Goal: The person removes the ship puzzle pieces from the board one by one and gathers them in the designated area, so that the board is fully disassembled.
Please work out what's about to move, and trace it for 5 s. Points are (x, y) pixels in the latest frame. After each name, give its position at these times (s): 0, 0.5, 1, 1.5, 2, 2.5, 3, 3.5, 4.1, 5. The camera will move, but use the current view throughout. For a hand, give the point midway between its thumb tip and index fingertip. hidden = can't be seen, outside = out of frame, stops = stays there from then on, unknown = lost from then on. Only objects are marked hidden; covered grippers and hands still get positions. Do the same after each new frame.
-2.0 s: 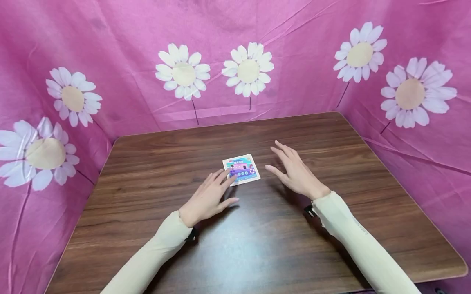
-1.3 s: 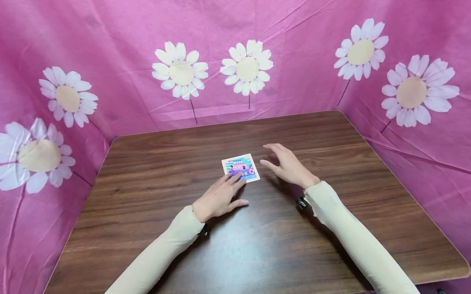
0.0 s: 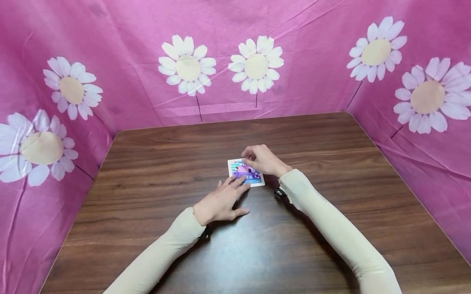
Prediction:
turquoise and white corner puzzle piece: (235, 167) (235, 167) (237, 167) (238, 166) (247, 163) (265, 160) (271, 161) stops
right hand: (247, 160) (243, 164) (242, 166) (242, 165) (253, 159) (269, 158) (276, 161) (276, 161) (268, 153) (249, 160)

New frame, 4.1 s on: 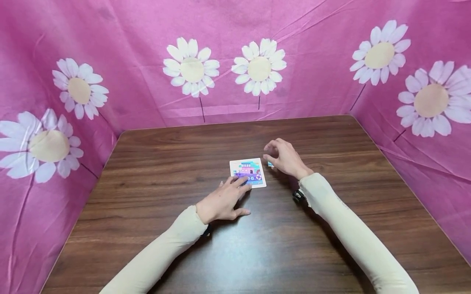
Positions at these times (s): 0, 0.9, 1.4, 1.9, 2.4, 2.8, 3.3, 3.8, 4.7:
blue and pink ship-top puzzle piece: (246, 166) (246, 166) (246, 165) (247, 165) (247, 165) (246, 165) (246, 164) (248, 164) (278, 157)
right hand: (270, 154) (251, 161) (247, 166) (245, 169) (245, 169) (245, 169) (245, 166) (250, 164) (284, 154)

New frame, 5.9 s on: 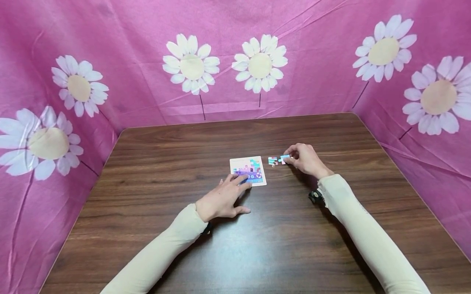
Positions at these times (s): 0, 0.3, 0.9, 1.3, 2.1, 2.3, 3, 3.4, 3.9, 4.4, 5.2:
blue sky corner puzzle piece: (255, 163) (255, 163) (255, 163) (255, 163) (254, 163) (256, 164) (255, 164) (255, 164) (257, 161) (263, 161) (289, 156)
right hand: (291, 158) (290, 157) (281, 152) (271, 153) (257, 164) (255, 166) (254, 168) (255, 167) (257, 161) (264, 159) (295, 153)

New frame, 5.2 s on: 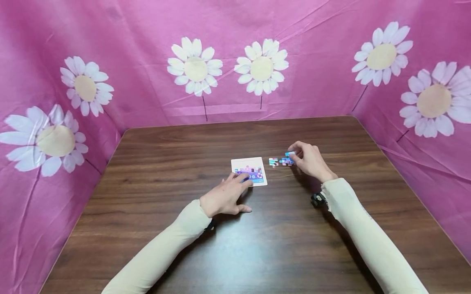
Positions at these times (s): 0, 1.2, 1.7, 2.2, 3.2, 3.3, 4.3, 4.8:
blue sky corner puzzle piece: (290, 156) (300, 163) stops
left hand: (258, 199) (262, 197) (262, 207) stops
right hand: (296, 153) (306, 159) (304, 156) (280, 155) (251, 166) stops

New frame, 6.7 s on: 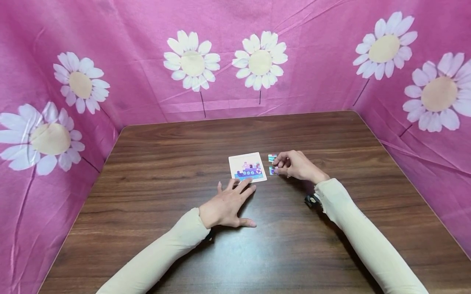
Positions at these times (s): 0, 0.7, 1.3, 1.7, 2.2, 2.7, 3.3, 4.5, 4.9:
pink and purple ship-cabin puzzle piece: (247, 167) (247, 167) (247, 167) (247, 167) (247, 168) (247, 168) (247, 166) (280, 162) (289, 168)
right hand: (281, 169) (279, 157) (266, 152) (257, 155) (251, 163) (250, 165) (249, 165) (286, 160) (294, 164)

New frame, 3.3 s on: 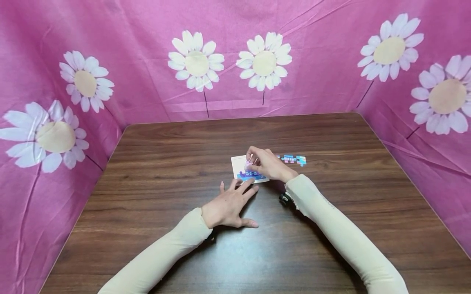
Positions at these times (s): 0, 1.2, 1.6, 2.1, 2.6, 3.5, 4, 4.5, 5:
pink and purple ship-cabin puzzle piece: (250, 167) (283, 163) (292, 169) (293, 171) (290, 173) hidden hidden hidden hidden
right hand: (252, 165) (289, 161) (297, 166) (298, 169) (293, 166) (271, 163) (264, 165) stops

